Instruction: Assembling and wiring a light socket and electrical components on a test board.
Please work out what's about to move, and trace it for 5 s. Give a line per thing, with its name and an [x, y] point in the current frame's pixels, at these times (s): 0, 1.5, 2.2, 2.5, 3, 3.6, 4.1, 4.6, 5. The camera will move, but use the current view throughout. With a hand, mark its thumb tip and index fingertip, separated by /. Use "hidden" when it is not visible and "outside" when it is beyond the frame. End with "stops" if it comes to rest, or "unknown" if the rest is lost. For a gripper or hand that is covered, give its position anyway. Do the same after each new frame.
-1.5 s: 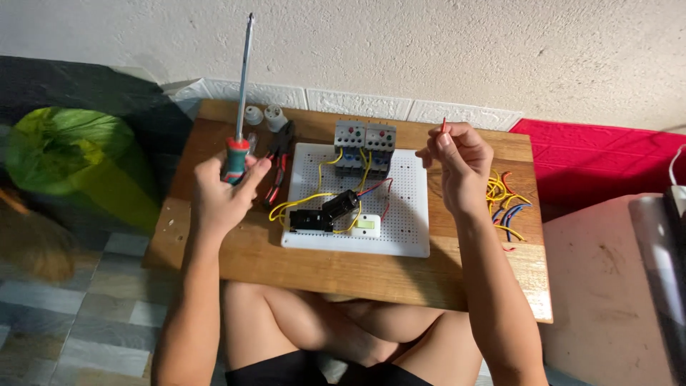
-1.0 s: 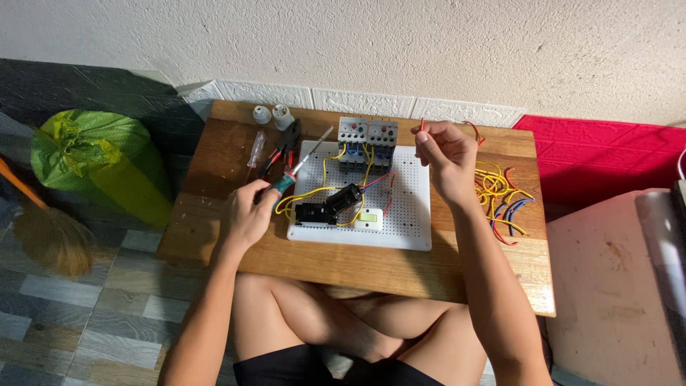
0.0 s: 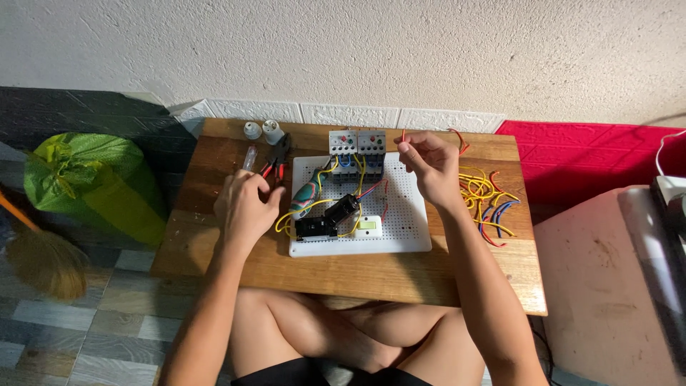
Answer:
red and black pliers: [278, 164] [351, 143] [354, 154] stops
short red wire: [404, 139] [395, 149] [391, 161] [390, 162] [390, 164] [391, 160] [392, 158] [390, 161] [392, 165]
left hand: [282, 192]/[266, 193] [347, 168]/[323, 177] [351, 178]/[327, 182] [350, 179]/[327, 184] [351, 181]/[329, 182] [353, 181]/[328, 183] [349, 182]/[324, 188] [351, 179]/[327, 184] [351, 182]/[329, 184]
right hand: [399, 144]/[397, 144] [394, 156]/[390, 155] [391, 164]/[386, 165] [392, 165]/[387, 166] [390, 166]/[385, 169] [388, 162]/[385, 169] [382, 163]/[385, 164] [388, 164]/[388, 168] [388, 166]/[383, 165]

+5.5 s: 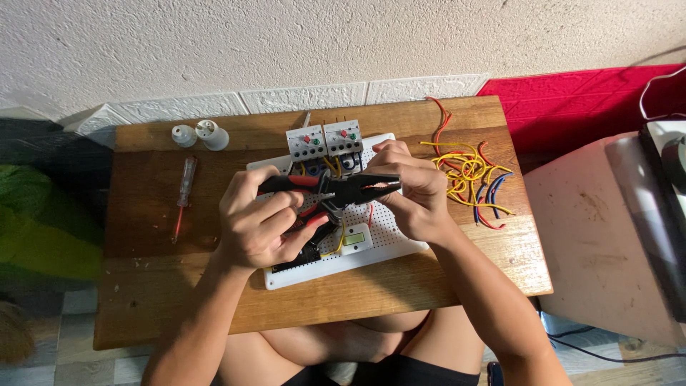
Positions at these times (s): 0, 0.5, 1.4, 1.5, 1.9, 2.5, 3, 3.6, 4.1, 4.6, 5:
short red wire: [375, 187] [372, 180] [377, 186] [376, 186] [375, 178] [372, 181] [376, 182] [372, 173] [374, 181] [376, 179] [371, 185]
right hand: [368, 191]/[360, 186] [366, 188]/[366, 180] [366, 189]/[359, 186] [367, 188]/[360, 186] [363, 185]/[365, 179] [366, 178]/[362, 175] [366, 180]/[362, 177] [364, 172]/[365, 174] [366, 182]/[361, 180] [368, 179]/[363, 175] [362, 186]/[361, 191]

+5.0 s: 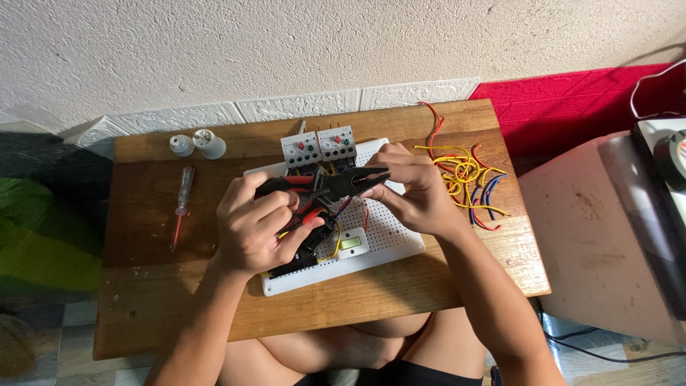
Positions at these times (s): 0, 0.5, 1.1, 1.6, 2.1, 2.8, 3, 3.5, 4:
red and black pliers: [318, 188] [315, 188] [312, 183] [315, 183] [282, 165] [227, 157] [232, 165] [232, 162] [197, 164]
short red wire: [366, 189] [363, 189] [359, 187] [361, 186] [374, 154] [378, 146] [379, 145] [376, 144] [339, 184]
left hand: [316, 215]/[289, 225] [316, 212]/[288, 224] [314, 210]/[289, 220] [317, 208]/[290, 219] [293, 196]/[269, 209] [245, 177]/[221, 204] [250, 183]/[224, 210] [247, 188]/[232, 200] [251, 160]/[249, 167]
right hand: [357, 190]/[356, 195] [359, 184]/[360, 188] [353, 177]/[356, 189] [358, 177]/[357, 188] [368, 158]/[362, 159] [368, 151]/[368, 140] [370, 151]/[369, 140] [371, 147]/[369, 142] [353, 173]/[350, 171]

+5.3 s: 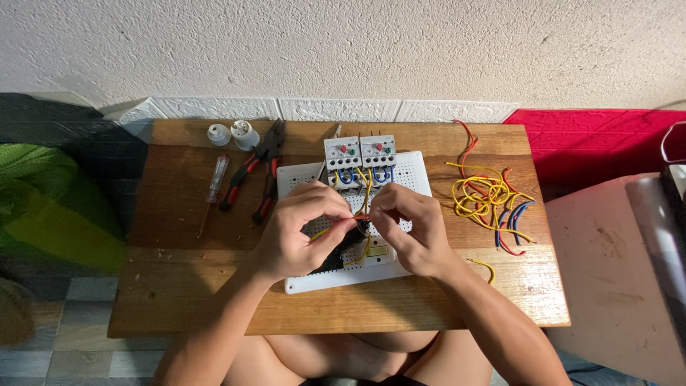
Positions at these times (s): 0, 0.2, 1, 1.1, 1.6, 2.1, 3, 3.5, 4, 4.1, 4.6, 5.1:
short red wire: [354, 217] [354, 216] [339, 202] [338, 202] [335, 204] [338, 206] [326, 228] [342, 226] [345, 231] [345, 231] [350, 221] [351, 218]
left hand: [349, 217]/[353, 226] [351, 213]/[355, 221] [301, 176]/[310, 184] [303, 174]/[309, 195] [333, 200]/[331, 206] [334, 204]/[338, 203] [330, 208]/[343, 236] [345, 231]/[343, 238] [348, 235]/[341, 243] [349, 234]/[342, 243] [349, 222]/[342, 231] [350, 220]/[348, 230]
right hand: [373, 214]/[369, 225] [373, 209]/[372, 222] [376, 208]/[369, 212] [374, 209]/[369, 213] [371, 210]/[364, 214] [375, 203]/[371, 213] [368, 222]/[359, 225] [366, 222]/[359, 224] [366, 219]/[365, 229] [365, 218]/[364, 228] [375, 199]/[362, 202] [372, 209]/[359, 204]

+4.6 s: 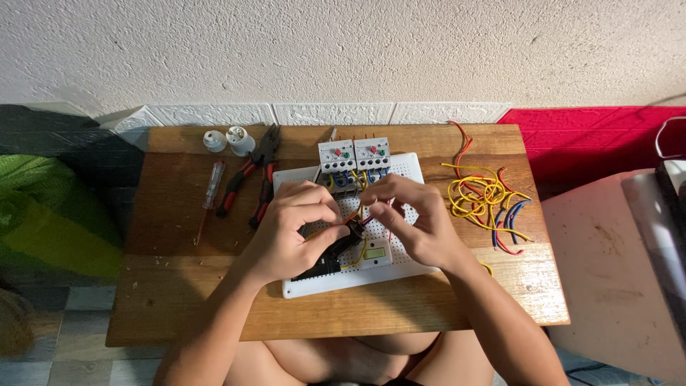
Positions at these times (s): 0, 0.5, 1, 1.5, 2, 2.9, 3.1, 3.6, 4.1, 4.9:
short red wire: [346, 222] [347, 219] [345, 219] [344, 223] [344, 219] [282, 156] [263, 147] [215, 134] [245, 141] [240, 141]
left hand: [345, 223]/[339, 232] [346, 222]/[345, 231] [344, 221]/[343, 227] [347, 223]/[341, 234] [345, 222]/[338, 232] [291, 165]/[290, 166] [271, 155]/[272, 153] [217, 139]/[225, 144] [245, 143]/[253, 146] [237, 147]/[248, 147]
right hand: [370, 199]/[358, 203] [368, 210]/[354, 205] [365, 209]/[351, 193] [365, 211]/[354, 204] [371, 206]/[367, 192] [398, 172]/[395, 169] [413, 156]/[410, 154] [419, 158]/[413, 153] [412, 222]/[406, 202] [297, 234]/[258, 232]

